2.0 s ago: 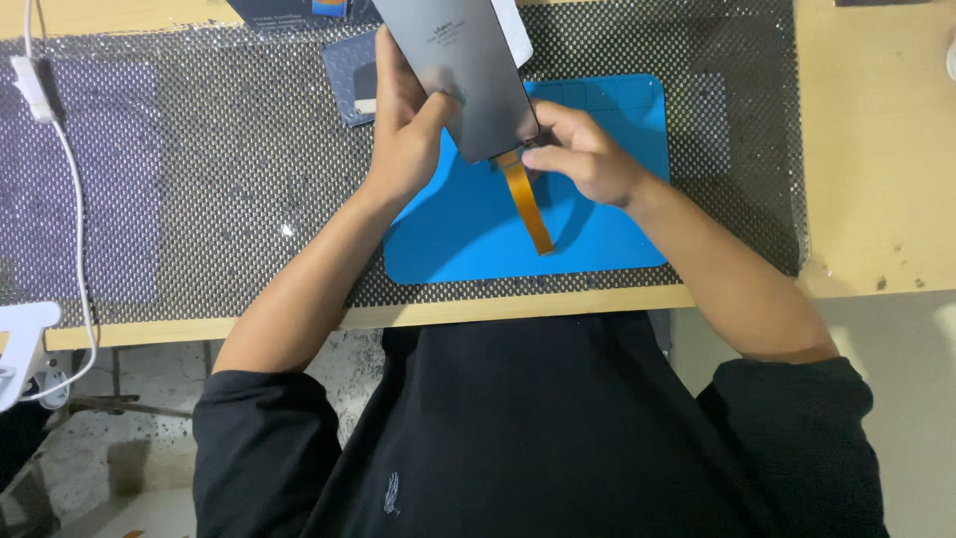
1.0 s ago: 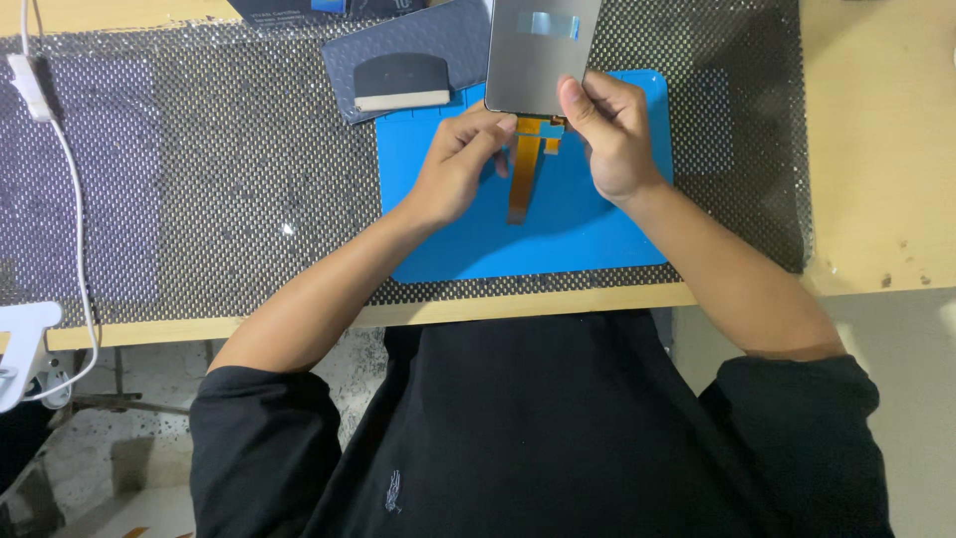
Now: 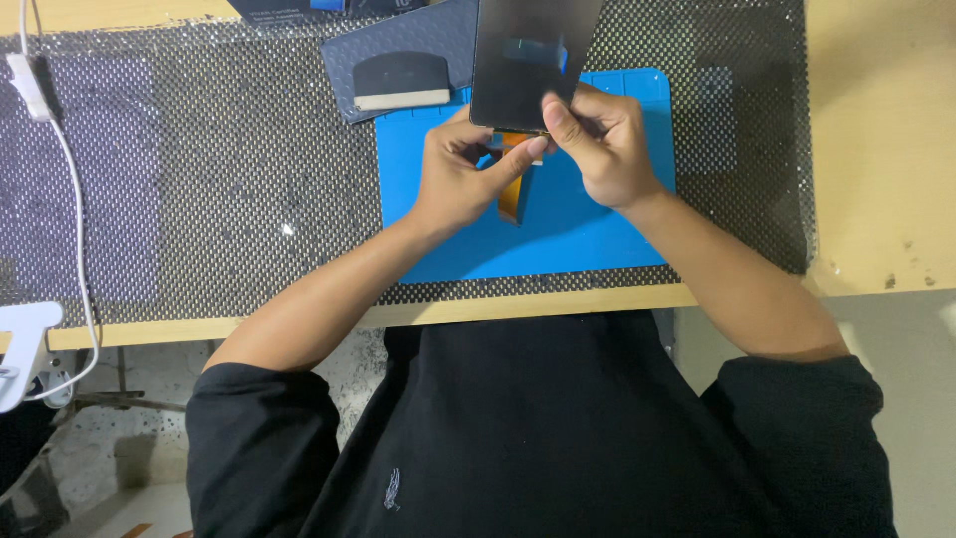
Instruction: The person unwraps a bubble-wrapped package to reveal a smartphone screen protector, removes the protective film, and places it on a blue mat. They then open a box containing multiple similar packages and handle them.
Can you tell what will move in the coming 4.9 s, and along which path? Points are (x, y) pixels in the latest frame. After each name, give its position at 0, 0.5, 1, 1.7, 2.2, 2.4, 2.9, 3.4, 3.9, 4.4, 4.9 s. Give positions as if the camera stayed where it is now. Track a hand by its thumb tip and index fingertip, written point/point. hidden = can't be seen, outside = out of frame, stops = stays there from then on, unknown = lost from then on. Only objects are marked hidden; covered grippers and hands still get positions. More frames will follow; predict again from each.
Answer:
phone screen with orange flex cable: (535, 37) (531, 38) (628, 13) (535, 32) (537, 32) (536, 34) (526, 44) (546, 71) (543, 51) (485, 58) (494, 70)
left hand: (542, 154)/(541, 158) (541, 153)/(545, 140) (562, 186)/(567, 125) (558, 213)/(550, 189) (557, 221)/(548, 194) (564, 209)/(554, 173) (537, 157)/(544, 163) (549, 189)/(548, 196) (522, 197)/(527, 138) (478, 104)/(480, 60) (523, 150)/(471, 75)
right hand: (549, 115)/(556, 156) (549, 105)/(563, 150) (659, 27)/(644, 65) (564, 93)/(579, 143) (573, 90)/(571, 136) (574, 95)/(580, 138) (583, 146)/(557, 170) (573, 170)/(553, 181) (574, 153)/(557, 175) (536, 155)/(540, 183) (515, 205)/(497, 160)

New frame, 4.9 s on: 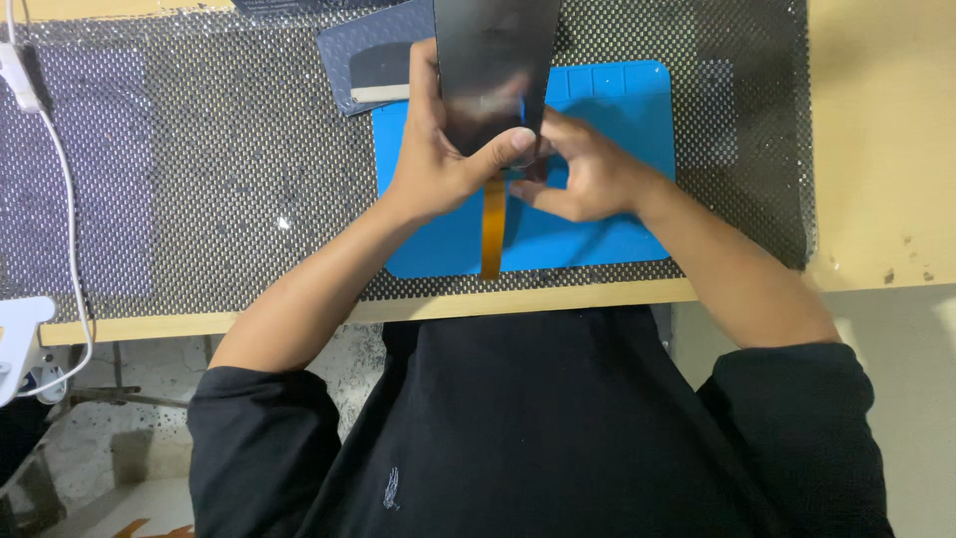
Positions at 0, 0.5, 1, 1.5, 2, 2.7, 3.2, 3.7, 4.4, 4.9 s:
phone screen with orange flex cable: (496, 60) (507, 59) (509, 55) (532, 58) (521, 78) (495, 58) (505, 65) (503, 68) (499, 72) (508, 79)
left hand: (525, 142)/(472, 65) (488, 106)/(490, 52) (528, 134)/(492, 61) (528, 145)/(507, 91) (505, 114)/(505, 84) (497, 115)/(484, 93) (498, 137)/(481, 105) (499, 139)/(481, 105) (497, 138)/(478, 108) (503, 144)/(485, 109)
right hand: (515, 198)/(498, 153) (517, 165)/(504, 112) (525, 137)/(517, 125) (526, 122)/(559, 156) (538, 127)/(546, 171) (519, 122)/(519, 96) (536, 123)/(540, 121) (523, 130)/(532, 123) (533, 133)/(538, 127) (528, 123)/(543, 128)

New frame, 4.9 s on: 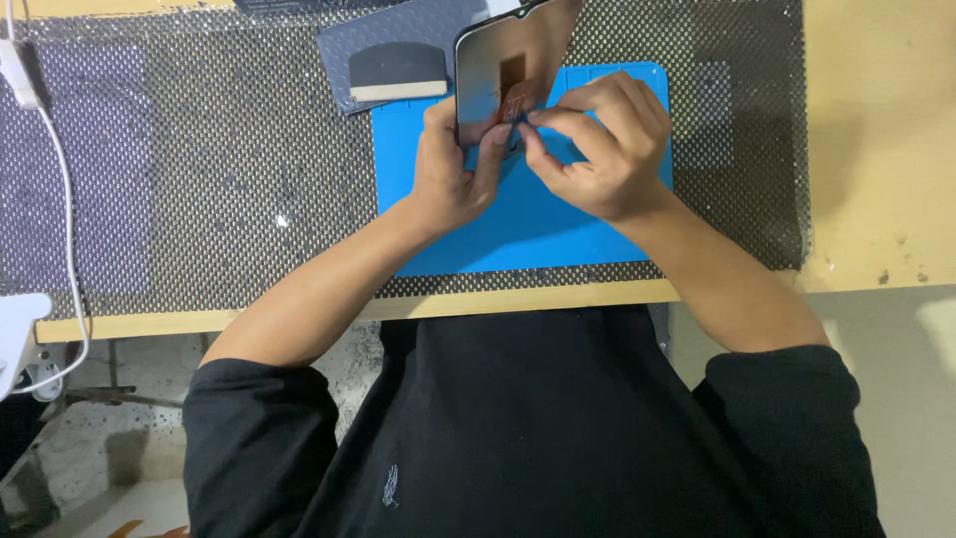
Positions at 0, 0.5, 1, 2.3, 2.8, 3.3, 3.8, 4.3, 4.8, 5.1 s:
phone screen with orange flex cable: (508, 78) (501, 81) (512, 83) (532, 66) (532, 83) (551, 49) (594, 48) (598, 42) (637, 22) (606, 30)
gray bubble-wrap pouch: (411, 45) (411, 45) (411, 45) (411, 45) (411, 45) (438, 41) (450, 79) (434, 109) (455, 126) (450, 122)
left hand: (503, 142)/(485, 107) (498, 142)/(480, 106) (501, 144)/(487, 116) (505, 122)/(504, 92) (523, 124)/(521, 100) (464, 75)/(438, 9) (491, 128)/(452, 28) (514, 148)/(502, 58) (536, 142)/(494, 41) (537, 135)/(472, 32)
right hand: (527, 121)/(542, 126) (523, 121)/(533, 122) (526, 128)/(541, 135) (547, 132)/(527, 123) (534, 148)/(516, 109) (572, 82)/(574, 20) (633, 31)/outside (636, 46)/outside (687, 27)/outside (655, 39)/outside

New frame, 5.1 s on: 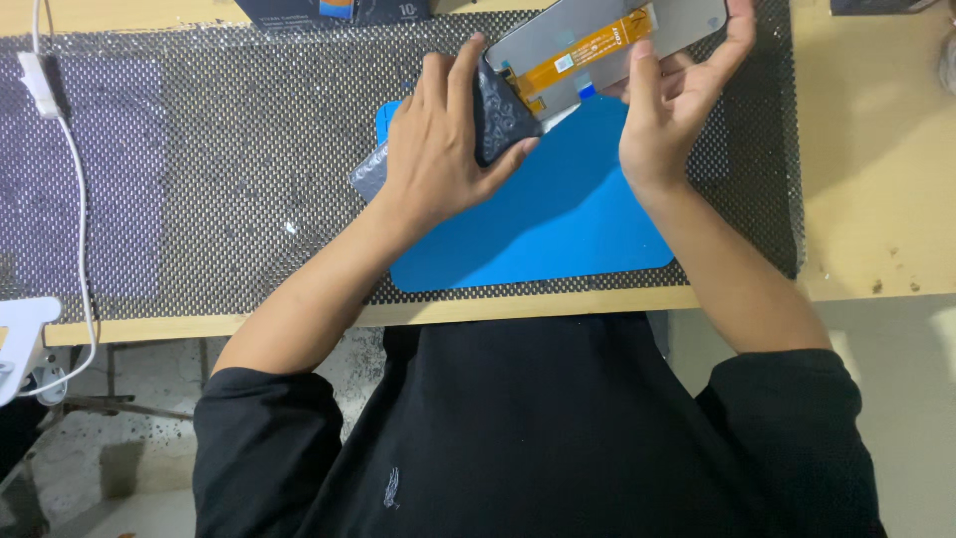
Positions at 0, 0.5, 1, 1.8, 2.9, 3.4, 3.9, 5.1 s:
phone screen with orange flex cable: (605, 49) (527, 64) hidden hidden hidden hidden hidden hidden
gray bubble-wrap pouch: (460, 131) (449, 120) (462, 102) (507, 159) (494, 136) hidden hidden outside
left hand: (540, 147)/(478, 50) (535, 135)/(469, 37) (519, 123)/(474, 38) (480, 99)/(491, 94) (476, 108)/(472, 92) outside unknown
right hand: (651, 58)/(733, 17) (570, 104)/(581, 51) (524, 140)/(522, 89) (555, 98)/(546, 88) (546, 94)/(543, 102) (544, 112)/(514, 130) (538, 120)/(511, 143) (537, 122)/(510, 143)

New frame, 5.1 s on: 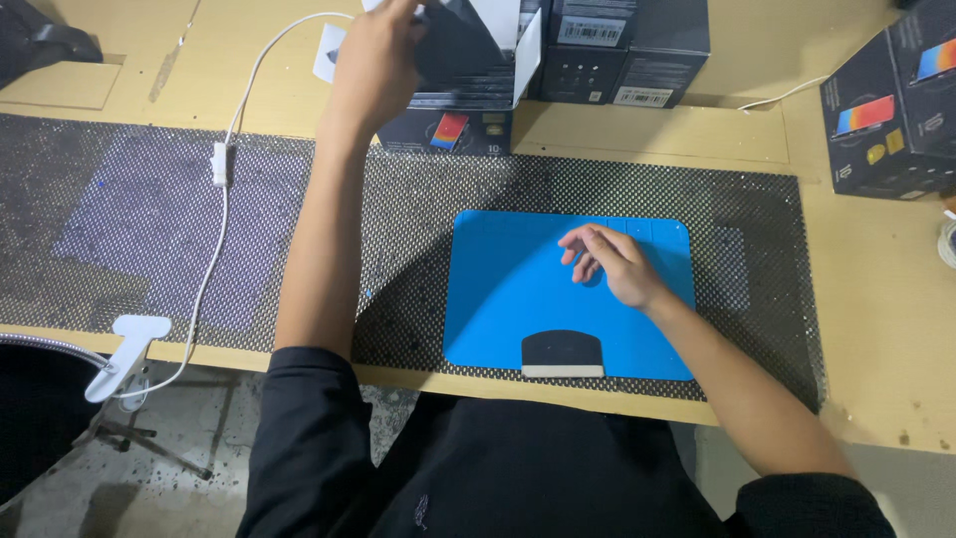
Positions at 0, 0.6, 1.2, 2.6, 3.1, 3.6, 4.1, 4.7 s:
gray bubble-wrap pouch: (453, 37) (476, 74) hidden hidden hidden hidden hidden hidden
dark cardboard box marked 11 Pcs: (451, 99) (451, 99) (442, 96) (589, 206) (590, 207) (588, 207) (584, 208) (592, 210)
left hand: (409, 45)/(420, 33) (462, 76)/(472, 69) (491, 125)/(477, 89) (598, 256)/(621, 231) (607, 272)/(600, 231) (369, 130)/(381, 126) (513, 193)/(513, 135) (495, 213)/(524, 191)
right hand: (587, 240)/(562, 254) (584, 242)/(561, 256) (584, 244)/(561, 256) (708, 205)/(671, 176) (636, 222)/(670, 150) (689, 198)/(665, 178) (657, 211)/(649, 174) (696, 227)/(656, 218)

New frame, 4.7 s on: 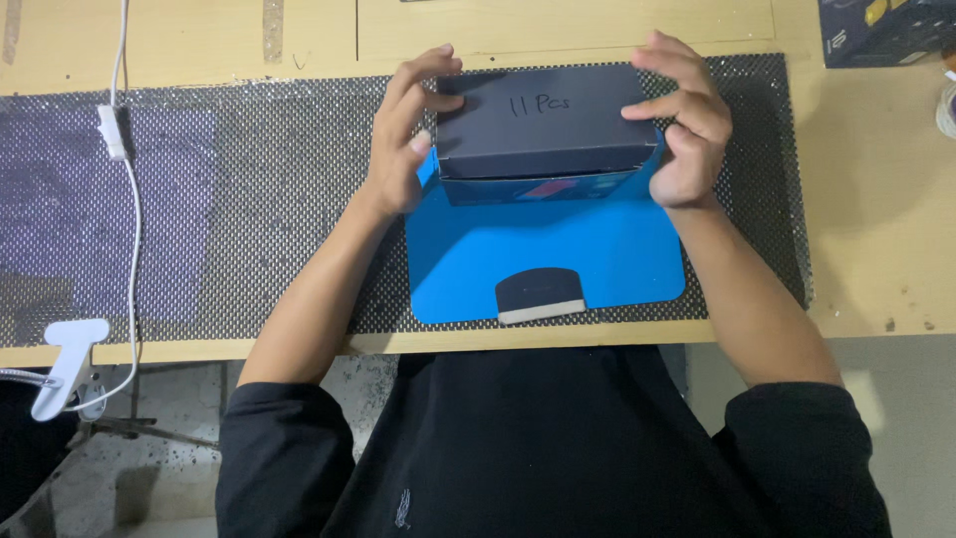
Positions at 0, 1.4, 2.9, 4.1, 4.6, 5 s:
dark cardboard box marked 11 Pcs: (544, 131) (540, 131) (838, 212) (942, 110) stops
left hand: (429, 152)/(466, 118) (523, 194)/(497, 176) (639, 227)/(675, 136) (627, 237)/(645, 198) (535, 217)/(528, 193) (535, 110)/(528, 65)
right hand: (671, 135)/(625, 130) (572, 188)/(590, 173) (794, 306)/(947, 246) (866, 169)/outside (568, 215)/(571, 207) (564, 207)/(561, 205)

